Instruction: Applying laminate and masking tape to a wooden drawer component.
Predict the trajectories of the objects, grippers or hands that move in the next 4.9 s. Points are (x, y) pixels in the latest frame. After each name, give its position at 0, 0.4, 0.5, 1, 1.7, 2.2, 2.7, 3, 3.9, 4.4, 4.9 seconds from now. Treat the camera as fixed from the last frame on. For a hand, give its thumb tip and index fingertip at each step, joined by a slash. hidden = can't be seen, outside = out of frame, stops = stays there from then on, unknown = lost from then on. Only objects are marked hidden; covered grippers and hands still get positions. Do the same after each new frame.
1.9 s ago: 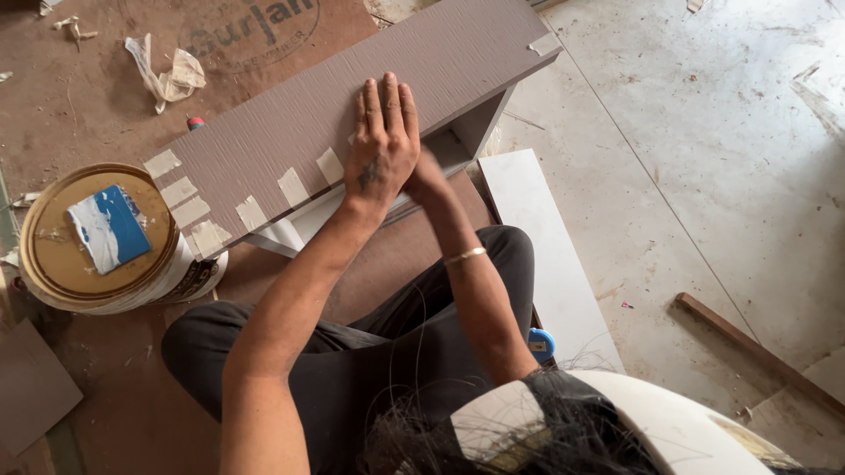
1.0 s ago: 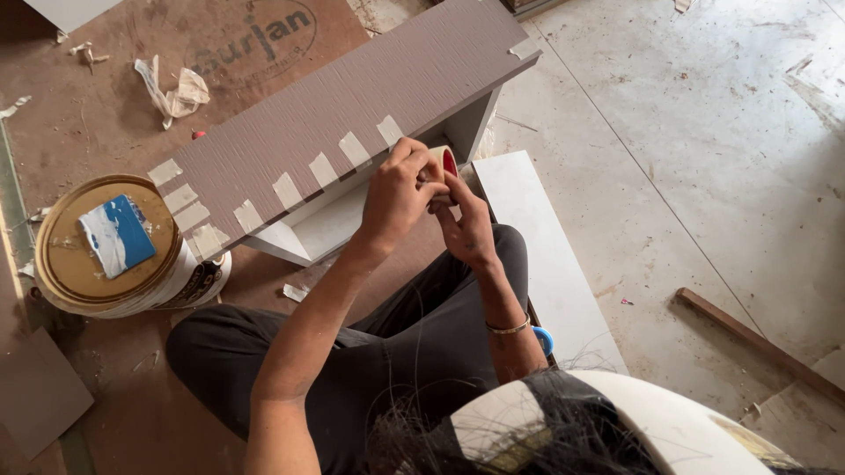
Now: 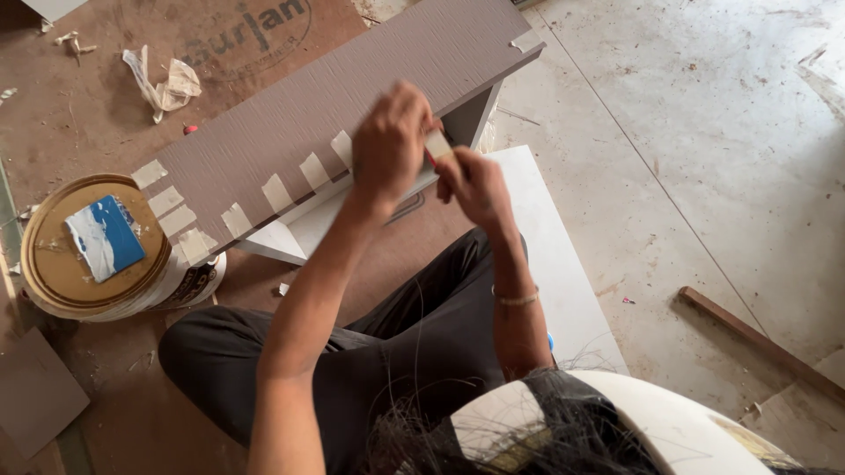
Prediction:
masking tape roll with red core: (440, 152) (413, 181) (420, 185) (437, 170) (467, 144) (434, 160) (440, 170) (451, 158) (461, 135) (467, 133) hidden
left hand: (442, 120)/(422, 119) (430, 92)/(425, 62) (442, 110)/(425, 67) (415, 107)/(422, 69) (468, 108)/(450, 108) (460, 74)/(448, 37) (434, 93)/(443, 49) (454, 117)/(461, 47) (485, 44)/(481, 12) (467, 58)/(472, 17) (466, 51)/(470, 15)
right hand: (441, 163)/(437, 174) (433, 150)/(421, 177) (434, 145)/(424, 172) (411, 155)/(396, 175) (467, 150)/(462, 162) (453, 121)/(443, 155) (431, 128)/(424, 146) (453, 166)/(446, 165) (481, 97)/(473, 132) (470, 87)/(473, 103) (471, 83)/(467, 100)

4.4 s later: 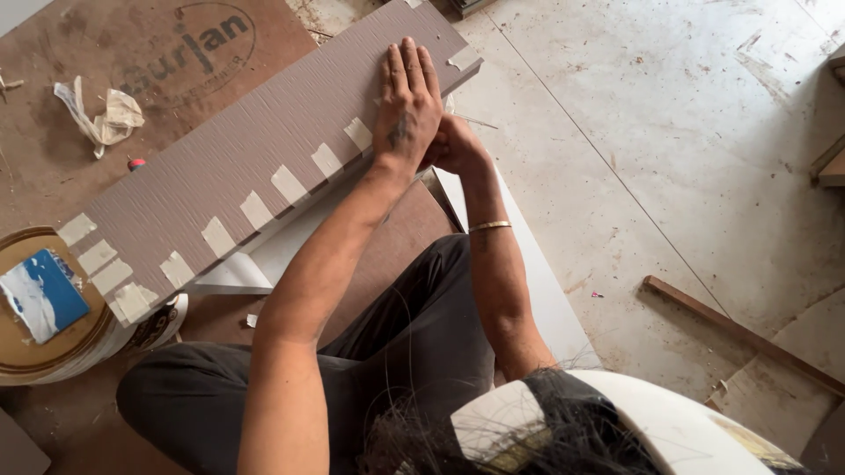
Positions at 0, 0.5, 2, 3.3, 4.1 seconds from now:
masking tape roll with red core: (429, 156) hidden (461, 133) (442, 141) (448, 145)
left hand: (419, 84)/(419, 45) (418, 77)/(417, 42) (466, 111)/(457, 105) (468, 82)/(457, 29) (445, 59)/(454, 16)
right hand: (427, 110)/(432, 126) (428, 105)/(426, 122) (460, 146)/(451, 121) (452, 94)/(458, 115) (463, 111)/(458, 130)

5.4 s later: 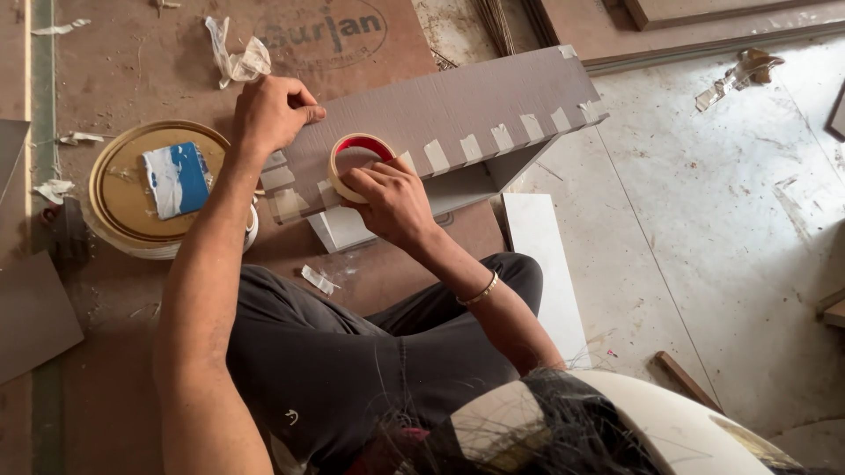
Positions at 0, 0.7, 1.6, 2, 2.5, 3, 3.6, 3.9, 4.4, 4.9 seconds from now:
wooden drawer with mauve laminate front: (425, 125) (407, 127) (405, 71) (417, 110) (396, 99) (407, 97) stops
masking tape roll with red core: (362, 166) (615, 72) (557, 165) (500, 264) (431, 278) (423, 289) (417, 270) (403, 294) (397, 294) (392, 289)
left hand: (323, 114)/(313, 110) (384, 228)/(370, 206) (271, 19)/(272, 21) (303, 3)/outside (372, 103)/(340, 73) (421, 313)/(412, 294) (435, 227)/(418, 223) (429, 229)/(434, 203) (425, 241)/(436, 213) (419, 222)/(437, 200)
right hand: (341, 204)/(347, 181) (575, 74)/(613, 61) (555, 145)/(549, 150) (478, 254)/(485, 245) (412, 295)/(414, 270) (405, 324)/(403, 310) (420, 269)/(413, 290) (418, 267)/(404, 294) (413, 266)/(407, 285) (412, 255)/(404, 280)

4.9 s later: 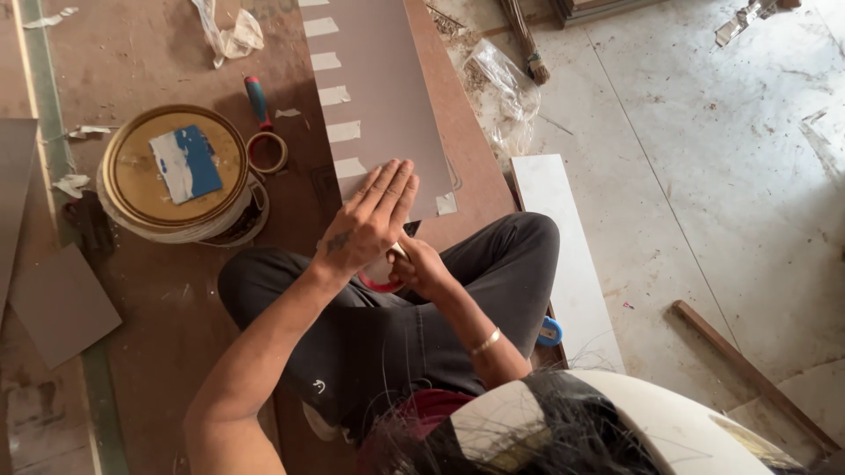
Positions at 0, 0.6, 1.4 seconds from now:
masking tape roll with red core: (383, 269) (419, 261) (416, 258)
left hand: (398, 202)/(413, 177) (427, 248)/(412, 242) (425, 221)/(426, 174)
right hand: (401, 233)/(394, 259) (416, 276)/(410, 272) (414, 246)/(413, 261)

